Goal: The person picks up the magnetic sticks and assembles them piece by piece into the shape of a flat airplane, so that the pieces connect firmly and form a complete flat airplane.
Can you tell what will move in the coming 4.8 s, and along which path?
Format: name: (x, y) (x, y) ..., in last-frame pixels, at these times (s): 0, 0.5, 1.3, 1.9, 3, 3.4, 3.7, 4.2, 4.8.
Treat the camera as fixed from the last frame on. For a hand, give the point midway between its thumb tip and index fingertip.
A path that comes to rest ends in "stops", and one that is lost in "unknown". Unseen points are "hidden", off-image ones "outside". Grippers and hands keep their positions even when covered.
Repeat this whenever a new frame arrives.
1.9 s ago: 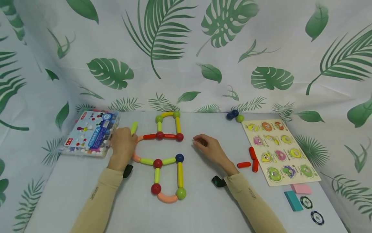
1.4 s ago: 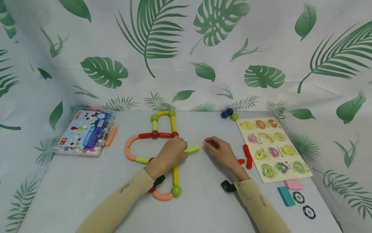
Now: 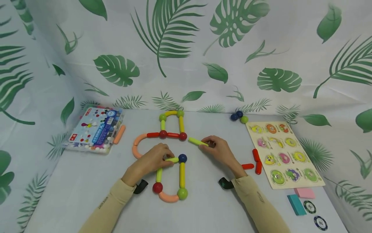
long peach magnetic stick: (120, 134) (120, 134) (124, 134) (178, 144) (198, 165) (197, 163) (199, 159) (197, 157) (197, 156)
left hand: (180, 162) (178, 158) (131, 140) (181, 147) (190, 158) (190, 160) (189, 160) (190, 160) (176, 157)
right hand: (207, 144) (205, 143) (206, 144) (214, 145) (210, 160) (210, 161) (212, 157) (209, 154) (217, 147)

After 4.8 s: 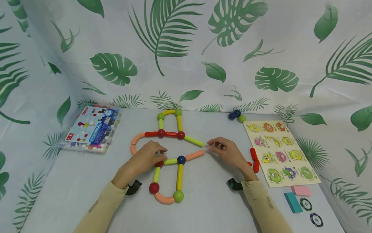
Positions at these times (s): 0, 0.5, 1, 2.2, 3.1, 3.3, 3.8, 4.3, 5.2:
green magnetic ball: (241, 118) (241, 118) (241, 119) (206, 148) (201, 146) stops
left hand: (174, 156) (167, 155) (166, 156) (168, 158) (164, 161) (167, 157) (192, 158) (189, 157) (189, 157)
right hand: (215, 146) (245, 116) (247, 119) (212, 147) (206, 147) stops

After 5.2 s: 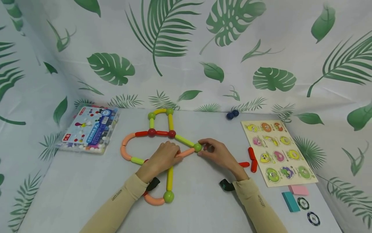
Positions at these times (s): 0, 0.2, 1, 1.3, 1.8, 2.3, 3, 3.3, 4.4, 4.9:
short red magnetic stick: (244, 164) (244, 164) (245, 166) (241, 162) (210, 153) (204, 154) stops
short red magnetic stick: (254, 166) (254, 166) (254, 166) (254, 166) (254, 166) (254, 166) (254, 166) (254, 166) (251, 162) (241, 158)
right hand: (205, 148) (217, 146) (246, 166) (244, 163) (215, 154) (208, 155) (209, 154) (214, 153) (256, 164) (246, 161)

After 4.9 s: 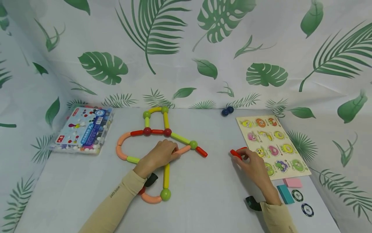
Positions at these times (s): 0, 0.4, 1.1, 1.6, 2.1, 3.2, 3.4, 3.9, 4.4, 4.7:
short red magnetic stick: (236, 154) (218, 145) (201, 139) stops
dark blue magnetic ball: (225, 113) (225, 113) (225, 113) (225, 113) (225, 113) (225, 113) (226, 114) (222, 124) (209, 132) (207, 133)
right hand: (241, 156) (223, 146) (206, 141) (207, 139) (206, 137) (230, 112) (230, 115) (225, 123) (213, 133) (211, 134)

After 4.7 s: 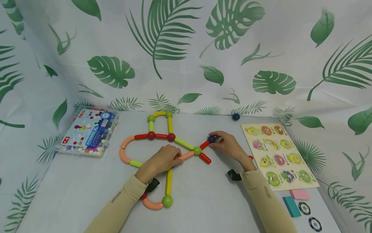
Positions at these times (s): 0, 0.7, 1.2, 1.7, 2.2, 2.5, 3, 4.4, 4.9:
dark blue magnetic ball: (235, 116) (235, 116) (235, 117) (235, 117) (234, 131) (227, 148) (218, 162) (214, 164) (214, 164)
left hand: (188, 161) (188, 161) (188, 161) (187, 160) (188, 160) (196, 154) (212, 157) (213, 149) (211, 145)
right hand: (216, 140) (222, 136) (243, 115) (241, 116) (239, 130) (232, 148) (223, 162) (242, 154) (251, 158)

